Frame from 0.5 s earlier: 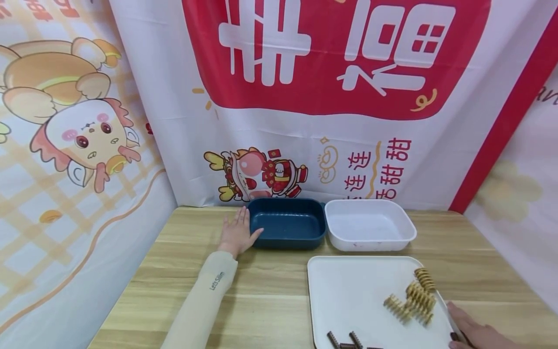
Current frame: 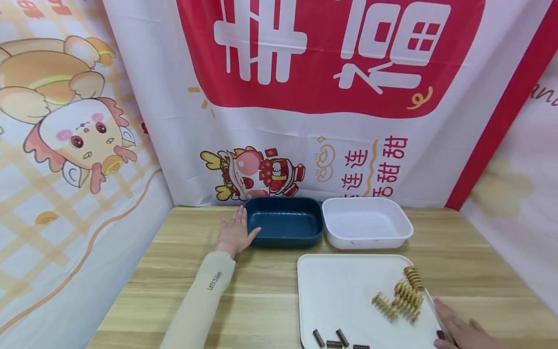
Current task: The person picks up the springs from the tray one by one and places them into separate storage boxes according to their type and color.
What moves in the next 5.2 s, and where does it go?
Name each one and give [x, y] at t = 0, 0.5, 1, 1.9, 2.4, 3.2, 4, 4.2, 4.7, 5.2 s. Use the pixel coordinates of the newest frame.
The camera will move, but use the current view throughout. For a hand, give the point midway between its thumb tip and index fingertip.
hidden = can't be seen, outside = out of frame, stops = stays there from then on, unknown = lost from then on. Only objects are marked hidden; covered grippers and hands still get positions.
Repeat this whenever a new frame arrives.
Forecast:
white rectangular tray: [370, 305] [358, 306] [348, 307] [332, 308] [327, 308] [326, 303] stops
yellow coil spring: [385, 306] [385, 306] [385, 306] [385, 306] [385, 306] [385, 306] [352, 320] [352, 324] [347, 320] [346, 320]
right hand: [427, 317] [414, 320] [404, 324] [388, 324] [385, 326] [386, 315] [340, 314] stops

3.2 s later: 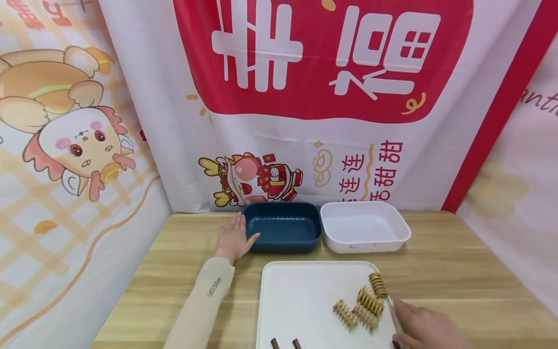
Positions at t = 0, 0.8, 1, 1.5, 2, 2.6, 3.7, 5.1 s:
yellow coil spring: [345, 314] [344, 317] [344, 318] [342, 316] [342, 317] [341, 305] [335, 256] [342, 214]
right hand: [385, 318] [339, 318] [339, 321] [338, 318] [338, 318] [333, 309] [328, 252] [336, 210]

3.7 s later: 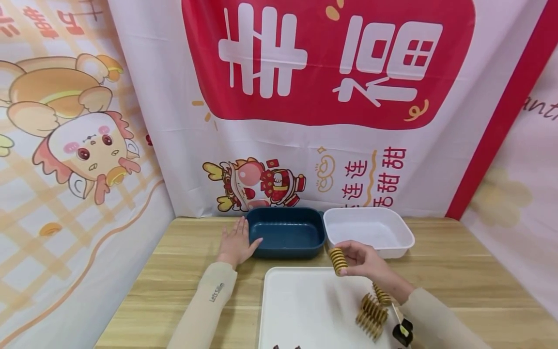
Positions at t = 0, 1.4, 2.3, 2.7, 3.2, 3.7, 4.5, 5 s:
yellow coil spring: [338, 261] [345, 219] [338, 235] stops
right hand: [331, 258] [339, 215] [331, 238] stops

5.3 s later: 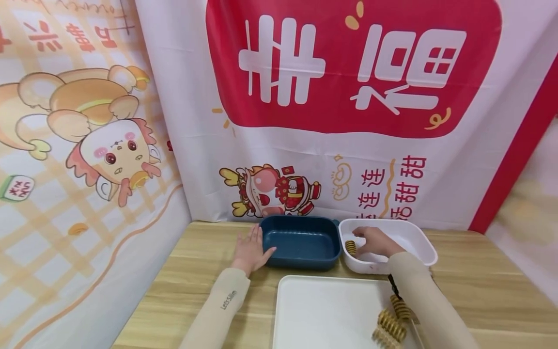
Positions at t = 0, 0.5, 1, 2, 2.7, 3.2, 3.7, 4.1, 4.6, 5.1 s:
yellow coil spring: [385, 339] [385, 339] [385, 339] [385, 342] [382, 341] [382, 342] [382, 340] [382, 340] [379, 331] [370, 324]
right hand: [349, 243] [359, 248] [364, 290] [381, 338] [377, 337] [376, 336] [376, 337] [378, 337] [373, 330] [364, 326]

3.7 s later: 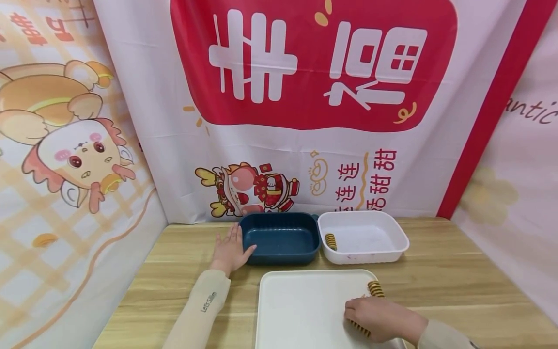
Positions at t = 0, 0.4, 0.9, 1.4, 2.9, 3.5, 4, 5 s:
yellow coil spring: [360, 328] [360, 328] [357, 320] [349, 313] [334, 304] [334, 296] [335, 292] [338, 257]
right hand: [354, 325] [355, 326] [350, 319] [342, 316] [326, 304] [329, 295] [330, 289] [333, 257]

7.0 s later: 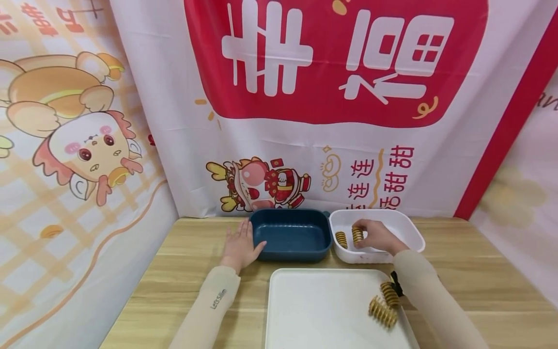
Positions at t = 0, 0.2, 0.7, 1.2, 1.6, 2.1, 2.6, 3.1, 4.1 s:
right hand: [348, 237] [349, 238] [343, 240] [344, 242] [347, 238] [352, 237] [362, 253] [381, 280] [380, 294]

